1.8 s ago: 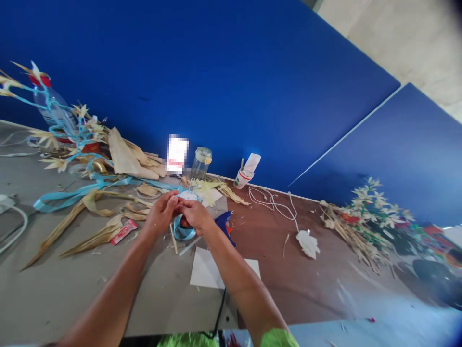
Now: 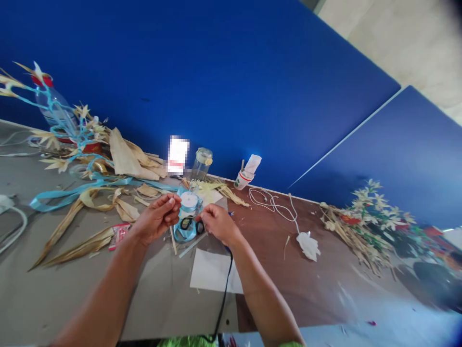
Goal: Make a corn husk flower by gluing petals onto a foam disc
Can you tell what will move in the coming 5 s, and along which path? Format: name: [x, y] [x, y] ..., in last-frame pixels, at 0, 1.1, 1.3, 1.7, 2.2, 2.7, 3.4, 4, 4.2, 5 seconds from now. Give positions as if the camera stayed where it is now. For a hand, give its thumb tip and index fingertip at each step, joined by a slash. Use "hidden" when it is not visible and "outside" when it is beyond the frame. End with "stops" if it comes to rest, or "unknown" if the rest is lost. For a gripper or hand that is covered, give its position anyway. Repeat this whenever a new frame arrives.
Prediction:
small corn husk petal: [178, 203] [185, 210] [184, 209] [188, 212] [188, 212] [189, 214] [195, 212] stops
left hand: [177, 201]/[179, 200] [185, 203]/[183, 204] [185, 203]/[183, 204] [187, 204]/[184, 205] [188, 204]/[184, 206] [190, 204]/[187, 208] [198, 210]/[195, 213] [199, 219]/[194, 216] [196, 209]/[193, 213] [193, 207]/[186, 213]
right hand: [202, 215]/[201, 219] [190, 219]/[179, 214] [188, 223]/[176, 219] [193, 215]/[188, 204] [194, 214]/[190, 213] [194, 212]/[194, 223] [197, 208]/[200, 225] [192, 213]/[199, 224] [198, 205]/[203, 219] [198, 212]/[198, 203]

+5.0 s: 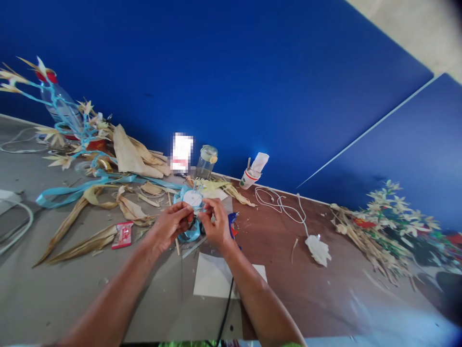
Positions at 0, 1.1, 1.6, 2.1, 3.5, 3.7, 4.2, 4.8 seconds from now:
left hand: [196, 207]/[189, 213] [199, 208]/[197, 212] [198, 207]/[200, 204] [199, 209]/[203, 205] [191, 216]/[191, 221] [190, 220]/[188, 224] [197, 215]/[200, 216] [194, 211]/[198, 216]
right hand: [201, 212]/[201, 202] [203, 208]/[203, 216] [199, 211]/[199, 218] [200, 209]/[199, 218] [195, 212]/[198, 219] [195, 212]/[198, 219] [201, 208]/[203, 214] [202, 206]/[202, 214]

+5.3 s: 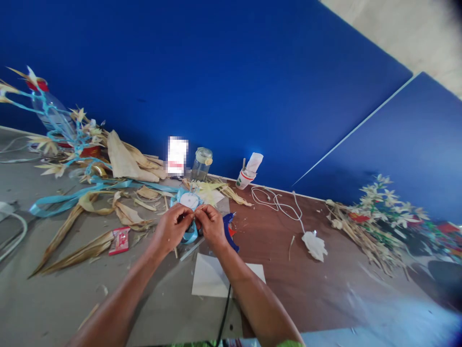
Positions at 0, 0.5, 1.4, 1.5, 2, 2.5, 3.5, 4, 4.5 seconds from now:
black-handled scissors: hidden hidden [191, 226] [192, 227] [210, 225] [218, 223] [214, 212] [204, 225] [198, 228]
small corn husk petal: [195, 213] [195, 214] [183, 209] [183, 211] [189, 215] [197, 219] [191, 209] [175, 206] [181, 209]
left hand: [192, 214]/[194, 219] [195, 215]/[193, 223] [187, 213]/[185, 214] [187, 212]/[184, 213] [193, 214]/[188, 219] [199, 220]/[193, 224] [192, 211]/[189, 211] [172, 202]/[168, 205] [182, 207]/[179, 211]
right hand: [196, 210]/[196, 215] [196, 211]/[198, 218] [202, 225]/[203, 221] [202, 224]/[204, 221] [224, 220]/[223, 228] [225, 213]/[223, 217] [206, 214]/[204, 204] [197, 229]/[191, 219] [191, 233]/[186, 220]

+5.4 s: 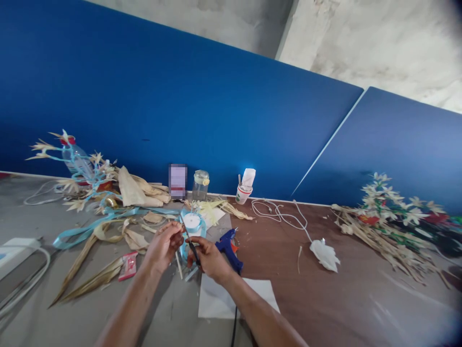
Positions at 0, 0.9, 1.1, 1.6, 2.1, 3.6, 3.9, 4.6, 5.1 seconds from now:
black-handled scissors: [191, 244] [190, 244] [190, 243] [193, 259] [188, 264] [192, 261] stops
small corn husk petal: [183, 229] [182, 230] [182, 230] [163, 219] [164, 222] [183, 227] [193, 231] [204, 221] [190, 225]
left hand: [183, 227]/[179, 230] [183, 228]/[179, 232] [183, 228]/[180, 232] [164, 218]/[162, 221] [167, 220]/[166, 225] [183, 225]/[181, 231] [195, 230]/[192, 240] [199, 218]/[202, 220] [191, 222]/[191, 210]
right hand: [189, 246]/[186, 241] [187, 249]/[184, 244] [186, 250]/[183, 244] [199, 266]/[201, 238] [200, 267]/[195, 263] [191, 221]/[185, 220] [196, 232]/[191, 235] [210, 218]/[210, 222] [211, 230]/[209, 234]

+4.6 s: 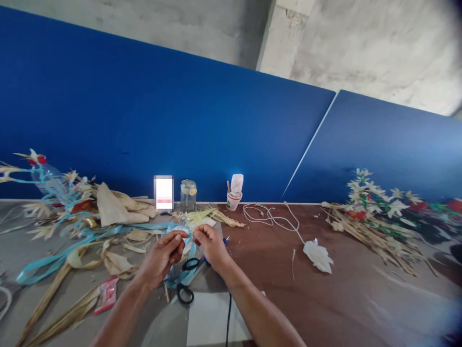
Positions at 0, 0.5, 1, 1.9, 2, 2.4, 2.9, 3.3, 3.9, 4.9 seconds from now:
small corn husk petal: [189, 236] [175, 241] stops
left hand: [183, 234]/[187, 236] [175, 239]/[177, 224] [170, 238]/[171, 233] [172, 241]/[173, 238] [173, 242]/[175, 238] [174, 243]/[175, 239] [173, 242]/[174, 238] stops
right hand: [195, 233]/[195, 237] [199, 244]/[197, 249] [200, 252]/[198, 255] [198, 269]/[195, 275] [199, 272]/[196, 278] [200, 277]/[198, 282] [194, 250]/[188, 254] [187, 250]/[184, 248] [184, 255]/[183, 258] [191, 242]/[189, 240]

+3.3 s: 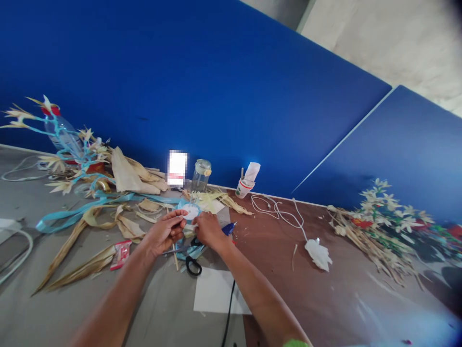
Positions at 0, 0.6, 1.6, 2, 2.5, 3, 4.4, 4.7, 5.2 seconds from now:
small corn husk petal: [186, 216] [185, 216] [186, 215] [193, 217] [194, 218] [193, 219] [197, 223] [190, 217] [184, 213]
left hand: [185, 217]/[186, 213] [185, 216]/[186, 213] [187, 214]/[187, 213] [197, 222]/[193, 216] [197, 218]/[192, 213] [196, 215]/[191, 211] [199, 220]/[194, 226] [190, 213]/[186, 218] [186, 211]/[182, 217]
right hand: [196, 227]/[193, 224] [193, 231]/[191, 233] [203, 221]/[202, 218] [206, 216]/[205, 214] [196, 218]/[197, 219] [193, 220]/[195, 222] [197, 223]/[198, 225] [197, 222]/[199, 225] [201, 238]/[199, 239]

